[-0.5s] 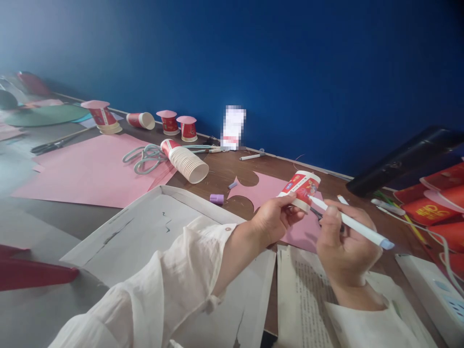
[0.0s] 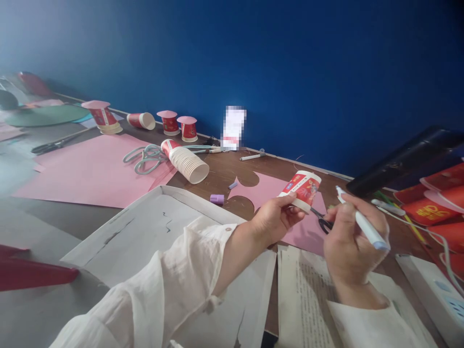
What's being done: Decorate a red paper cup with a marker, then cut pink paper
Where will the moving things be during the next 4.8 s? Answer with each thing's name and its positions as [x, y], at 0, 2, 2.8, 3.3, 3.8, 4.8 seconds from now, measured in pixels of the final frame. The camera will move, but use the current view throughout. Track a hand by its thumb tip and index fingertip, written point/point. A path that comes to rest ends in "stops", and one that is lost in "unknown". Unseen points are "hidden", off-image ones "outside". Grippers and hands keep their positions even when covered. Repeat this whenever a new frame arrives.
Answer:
red patterned paper cup: [301, 190] [295, 183] [297, 184] stops
white marker with light blue end: [361, 219] [333, 216] [342, 221] [338, 218] [339, 218] [332, 217]
right hand: [345, 206]/[341, 195] [318, 216]/[318, 200] [323, 212]/[325, 200] [322, 211]/[320, 201] [324, 210]/[320, 202] [317, 209]/[314, 200]

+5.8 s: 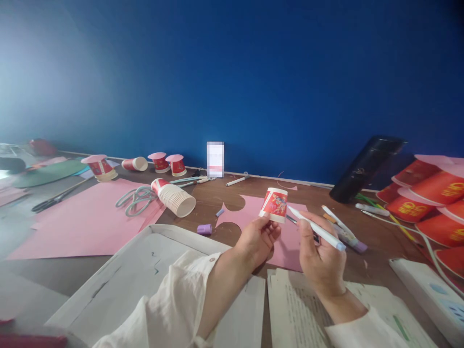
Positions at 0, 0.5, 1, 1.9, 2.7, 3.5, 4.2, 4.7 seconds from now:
white marker with light blue end: [316, 228] [314, 230] [303, 230] [299, 230] [302, 229] [307, 231] [305, 230] [317, 230]
left hand: [267, 213]/[270, 215] [268, 214]/[271, 215] [276, 216]/[281, 215] [282, 217]/[282, 220] [284, 218]/[282, 221] [280, 218]/[281, 218] [280, 216]/[280, 217] [276, 218]/[280, 218]
right hand: [303, 223]/[300, 214] [300, 226]/[296, 217] [291, 228]/[288, 218] [287, 227]/[283, 218] [290, 226]/[286, 217] [292, 226]/[289, 217] [291, 226]/[289, 218] [301, 225]/[297, 215]

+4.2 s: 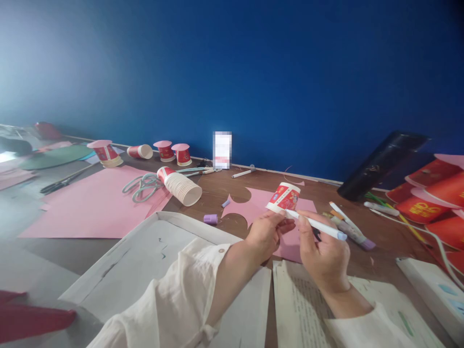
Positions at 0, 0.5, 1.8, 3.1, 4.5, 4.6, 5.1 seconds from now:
red patterned paper cup: [284, 199] [286, 200] [288, 200] [290, 199] [298, 199] [299, 199] [304, 206]
white marker with light blue end: [315, 224] [329, 225] [333, 223] [333, 222] [329, 218] stops
left hand: [290, 209]/[289, 211] [285, 211]/[289, 211] [282, 212]/[287, 211] [279, 209]/[283, 210] stops
right hand: [301, 219]/[299, 212] [312, 219]/[308, 209] [319, 215]/[315, 205] [320, 215]/[317, 206] [312, 209]/[322, 203] [313, 208]/[322, 203] [314, 207]/[317, 201]

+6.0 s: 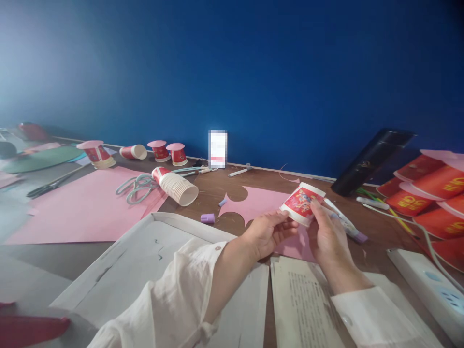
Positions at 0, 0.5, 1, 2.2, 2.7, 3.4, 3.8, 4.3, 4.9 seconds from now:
red patterned paper cup: [302, 204] [296, 200] [304, 212] [309, 215] [305, 210] [310, 212] [308, 210] [309, 211] [306, 208]
left hand: [286, 211]/[291, 215] [288, 212]/[294, 211] [305, 232]/[305, 233] [315, 234]/[311, 236] [299, 221]/[304, 223] [308, 223]/[308, 227] [313, 231]/[314, 232] [317, 231]/[315, 229] [314, 226]/[313, 227]
right hand: [312, 200]/[305, 199] [315, 200]/[320, 196] [322, 201]/[316, 198] [326, 198]/[314, 199] [328, 197]/[316, 200] [331, 199]/[316, 197] [330, 199]/[311, 196] [330, 200]/[312, 198] [327, 196]/[310, 199]

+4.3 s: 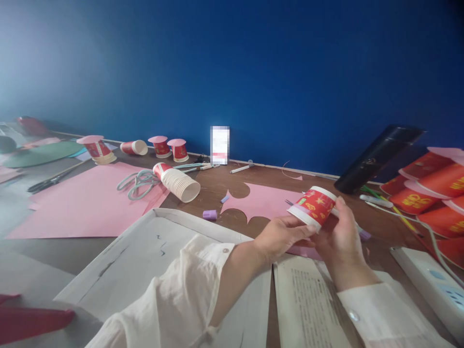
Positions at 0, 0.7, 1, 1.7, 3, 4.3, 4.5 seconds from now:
red patterned paper cup: [313, 208] [310, 205] [308, 205] [288, 201] stops
white marker with light blue end: hidden hidden hidden [343, 220] [328, 230] [337, 229] [334, 226]
left hand: [322, 228]/[320, 226] [320, 223]/[317, 224] [312, 217]/[308, 212] [293, 203]/[288, 201] [295, 204]/[290, 203] [300, 207]/[296, 211] [303, 208]/[297, 210]
right hand: [335, 198]/[316, 196] [333, 193]/[314, 197] [331, 196]/[311, 197] [326, 214]/[332, 201] [308, 217]/[307, 212] [316, 216]/[315, 208] [315, 215]/[314, 207]

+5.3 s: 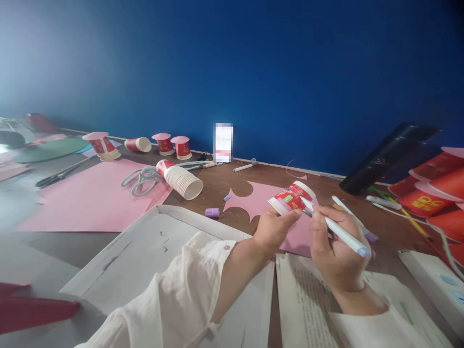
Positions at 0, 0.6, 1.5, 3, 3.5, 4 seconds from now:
red patterned paper cup: [291, 200] [291, 200] [292, 201] [298, 205] [301, 208] [288, 201]
white marker with light blue end: [334, 227] [335, 228] [332, 228] [334, 215] [336, 215] [339, 223]
left hand: [308, 208]/[303, 208] [306, 207]/[301, 207] [306, 208]/[303, 209] [312, 221]/[311, 214] [299, 201]/[304, 205] [285, 197]/[288, 196]
right hand: [315, 214]/[314, 208] [316, 214]/[314, 209] [313, 216]/[310, 210] [317, 197]/[306, 195] [317, 197]/[310, 193] [321, 215]/[320, 200]

